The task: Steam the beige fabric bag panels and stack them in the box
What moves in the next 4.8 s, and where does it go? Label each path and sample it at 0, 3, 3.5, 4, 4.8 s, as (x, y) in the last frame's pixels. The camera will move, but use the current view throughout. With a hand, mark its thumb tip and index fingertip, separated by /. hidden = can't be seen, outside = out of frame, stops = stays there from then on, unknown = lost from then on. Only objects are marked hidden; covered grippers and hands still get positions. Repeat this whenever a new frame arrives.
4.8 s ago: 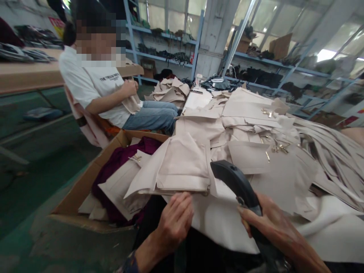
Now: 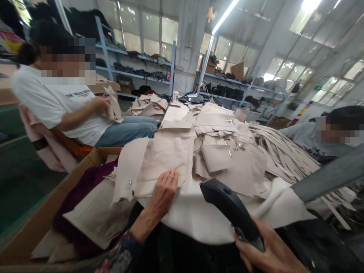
black handheld steamer: (230, 206) (182, 182) (187, 174) (184, 171) (203, 183)
beige bag panel with gold clasp: (156, 167) (115, 201) stops
beige bag panel with gold clasp: (212, 161) (192, 161) (188, 155) (195, 158) (184, 169)
left hand: (172, 185)/(178, 172) (173, 178)/(175, 175) (168, 171)/(172, 175) (169, 181)/(171, 184) (178, 146)/(182, 147)
right hand: (235, 241)/(237, 240) (189, 206)/(186, 198) (190, 195)/(191, 194) (187, 190)/(188, 187) (211, 204)/(208, 199)

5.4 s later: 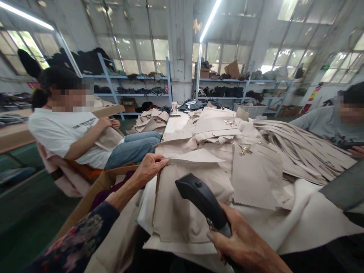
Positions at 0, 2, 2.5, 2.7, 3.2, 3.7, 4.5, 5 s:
black handheld steamer: (203, 199) outside (279, 248) (266, 246) (230, 240) (224, 213) (255, 211) (249, 228)
beige bag panel with gold clasp: (185, 199) hidden (197, 220) (197, 218) (191, 232) (190, 236) (179, 173) (183, 178)
right hand: (212, 234)/(209, 225) outside outside unknown

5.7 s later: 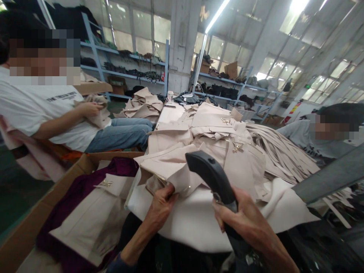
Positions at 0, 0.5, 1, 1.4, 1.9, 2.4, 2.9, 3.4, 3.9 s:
black handheld steamer: (213, 174) (249, 232) (224, 229) (245, 231) (219, 209) (184, 200) (190, 175) (189, 183) (193, 219)
beige bag panel with gold clasp: (168, 168) (184, 181) (182, 180) (182, 180) (182, 185) (190, 181) (175, 197) (173, 193) (184, 181)
left hand: (178, 195)/(184, 193) (181, 222)/(184, 230) (189, 216)/(194, 215) (190, 216)/(194, 216) (175, 219)/(183, 213) (165, 194)/(163, 178) (164, 196)/(164, 182) (166, 195)/(167, 187) (170, 199)/(176, 194)
right hand: (215, 205)/(217, 205) outside outside/(238, 270) outside/(254, 272) (223, 242)/(225, 240) (191, 232)/(191, 227) (189, 199)/(193, 199) (190, 210)/(192, 209) (202, 271)/(197, 236)

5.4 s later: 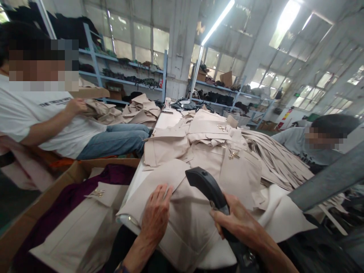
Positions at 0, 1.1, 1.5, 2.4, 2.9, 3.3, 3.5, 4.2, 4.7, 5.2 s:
black handheld steamer: (209, 188) (261, 221) (215, 229) (254, 229) (258, 237) (217, 217) (188, 209) (189, 186) (158, 175) (212, 169)
beige bag panel with gold clasp: (179, 212) (186, 214) (182, 268) (83, 143) (177, 177) (174, 176) (172, 171) (164, 176) (162, 169) (160, 185)
left hand: (165, 200)/(172, 187) (169, 191)/(167, 196) (166, 238)/(169, 213) (85, 112)/(106, 114) (187, 213)/(194, 210) (152, 198)/(154, 191) (153, 197)/(157, 197) (131, 170)/(128, 169) (136, 178)/(140, 174) (127, 181)/(121, 172)
right hand: (211, 212)/(212, 210) (266, 255)/(272, 261) outside/(228, 271) outside outside (224, 250)/(225, 245) (198, 238)/(196, 232) (192, 212)/(195, 211) (162, 198)/(164, 193) (213, 189)/(215, 189)

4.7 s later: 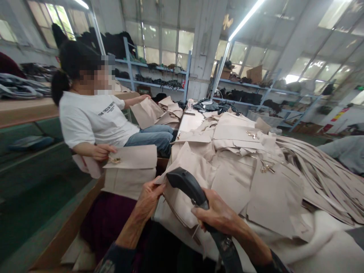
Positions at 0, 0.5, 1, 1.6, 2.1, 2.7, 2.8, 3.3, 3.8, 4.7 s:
black handheld steamer: (189, 186) (245, 187) (231, 192) (289, 221) (279, 239) (292, 249) (285, 254) (264, 244) (274, 268) (258, 226)
beige bag panel with gold clasp: (191, 178) (187, 192) (187, 193) (193, 188) (194, 192) (204, 189) (203, 190) (201, 159) (201, 181) (199, 182)
left hand: (169, 185)/(171, 180) (160, 185)/(155, 176) (204, 199)/(205, 202) (203, 187)/(203, 190) (170, 174)/(166, 173) (196, 170)/(196, 168) (196, 171)/(197, 169) (181, 142)/(181, 139) (202, 213)/(206, 210) (189, 205)/(191, 198)
right hand: (194, 211)/(195, 206) (247, 210)/(249, 210) (235, 210)/(236, 210) (292, 249)/(297, 255) outside outside outside outside outside (263, 258)/(264, 256)

